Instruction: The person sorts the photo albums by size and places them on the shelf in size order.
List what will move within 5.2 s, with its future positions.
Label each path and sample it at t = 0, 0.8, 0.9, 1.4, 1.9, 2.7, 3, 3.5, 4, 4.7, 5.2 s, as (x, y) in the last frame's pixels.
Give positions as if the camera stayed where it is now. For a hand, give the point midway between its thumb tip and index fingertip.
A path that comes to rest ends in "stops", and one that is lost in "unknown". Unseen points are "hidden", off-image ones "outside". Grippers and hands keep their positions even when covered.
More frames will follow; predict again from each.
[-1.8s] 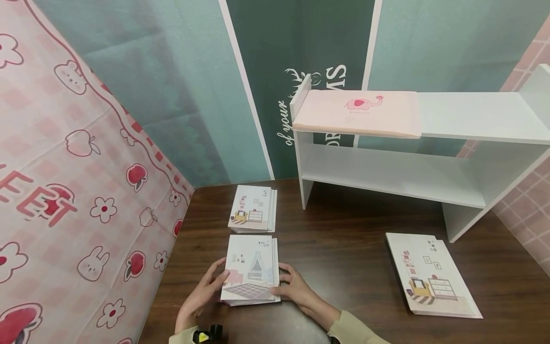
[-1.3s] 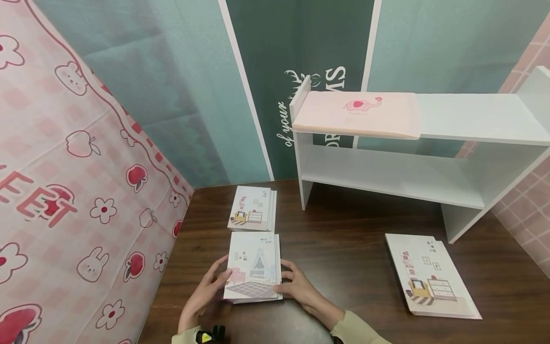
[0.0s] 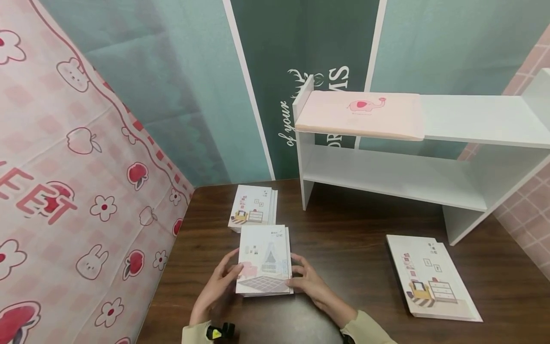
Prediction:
stack of medium photo albums with blue tent cover: (264, 259) (270, 258) (271, 257) (276, 256) (278, 256) (284, 252) (286, 250) (289, 248) (292, 248) (295, 247) (298, 246)
left hand: (244, 260) (250, 257) (251, 257) (256, 255) (259, 254) (263, 251) (266, 249) (268, 248) (272, 247) (275, 246) (277, 244)
right hand: (292, 271) (298, 270) (299, 270) (304, 269) (307, 269) (312, 265) (314, 264) (318, 262) (321, 261) (325, 262) (328, 260)

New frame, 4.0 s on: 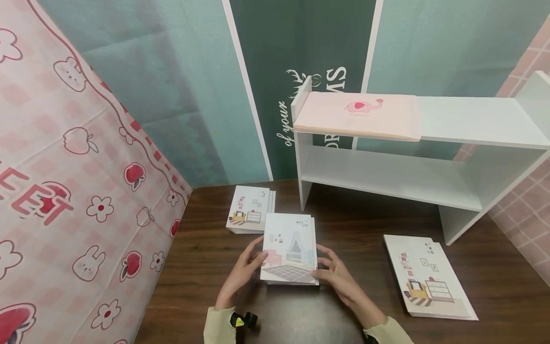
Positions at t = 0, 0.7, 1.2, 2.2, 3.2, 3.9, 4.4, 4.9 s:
stack of medium photo albums with blue tent cover: (290, 248) (293, 247) (296, 246) (300, 244) (306, 239) (312, 234) (313, 230) (315, 227)
left hand: (270, 247) (273, 246) (275, 244) (280, 242) (286, 236) (292, 230) (293, 226) (295, 223)
right hand: (319, 261) (323, 262) (326, 260) (331, 258) (337, 255) (343, 250) (346, 247) (347, 244)

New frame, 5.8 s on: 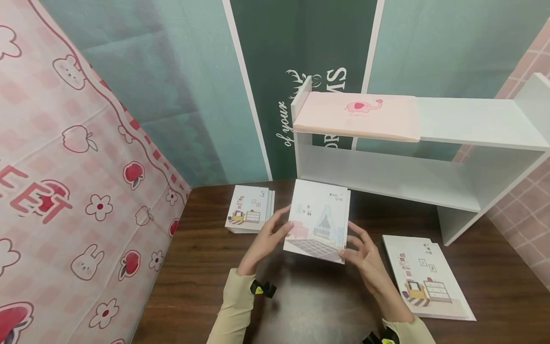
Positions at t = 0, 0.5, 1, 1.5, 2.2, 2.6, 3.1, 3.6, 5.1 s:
stack of medium photo albums with blue tent cover: (318, 221) (319, 217) (321, 213) (323, 209) (322, 206) (320, 205) (321, 202) (321, 201) (320, 197)
left hand: (297, 217) (299, 213) (300, 209) (302, 204) (301, 200) (300, 198) (299, 198) (299, 198) (305, 212)
right hand: (350, 239) (352, 236) (354, 232) (355, 227) (353, 224) (352, 223) (353, 221) (351, 222) (339, 228)

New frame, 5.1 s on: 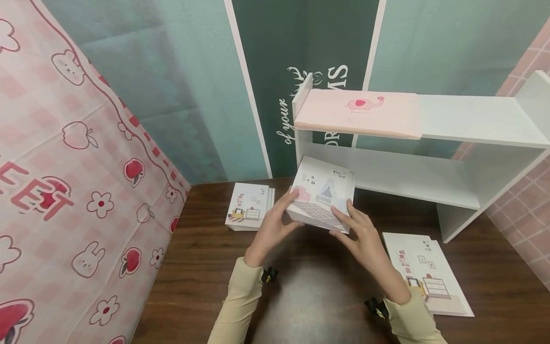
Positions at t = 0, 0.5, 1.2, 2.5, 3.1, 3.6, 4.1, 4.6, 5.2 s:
stack of medium photo albums with blue tent cover: (321, 194) (323, 191) (323, 188) (325, 182) (325, 179) (327, 176) (327, 175) (329, 173) (329, 170)
left hand: (306, 209) (308, 208) (308, 204) (310, 198) (311, 195) (312, 192) (313, 189) (312, 186) (311, 182)
right hand: (340, 225) (341, 220) (341, 217) (342, 209) (343, 206) (343, 202) (344, 200) (345, 198) unknown

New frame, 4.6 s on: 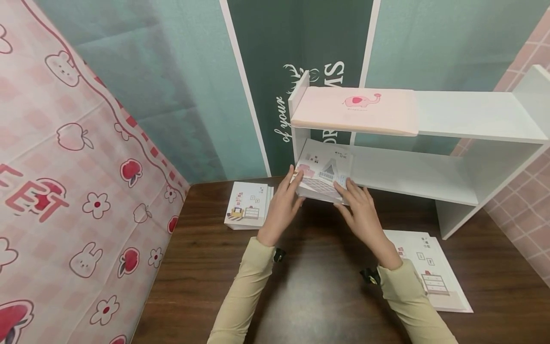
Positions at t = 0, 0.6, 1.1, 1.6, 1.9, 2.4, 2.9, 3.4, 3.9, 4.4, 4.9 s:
left hand: (309, 185) (309, 181) (309, 179) (310, 177) (309, 176) (310, 178) (309, 180) (306, 184) (301, 189) (293, 196) (278, 201)

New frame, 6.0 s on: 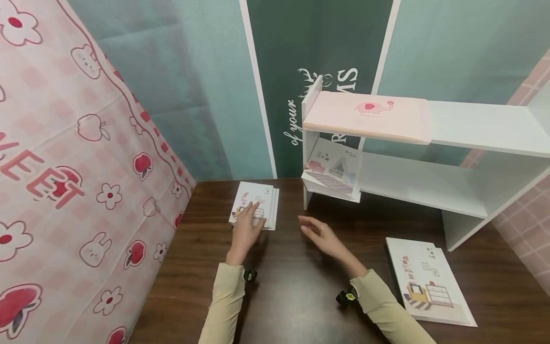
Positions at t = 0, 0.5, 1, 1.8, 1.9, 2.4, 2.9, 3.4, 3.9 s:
left hand: (267, 212) (258, 215) (241, 215) (240, 218) (240, 218) stops
right hand: (306, 225) (300, 228) (299, 227) (295, 227) (294, 226) (290, 221) stops

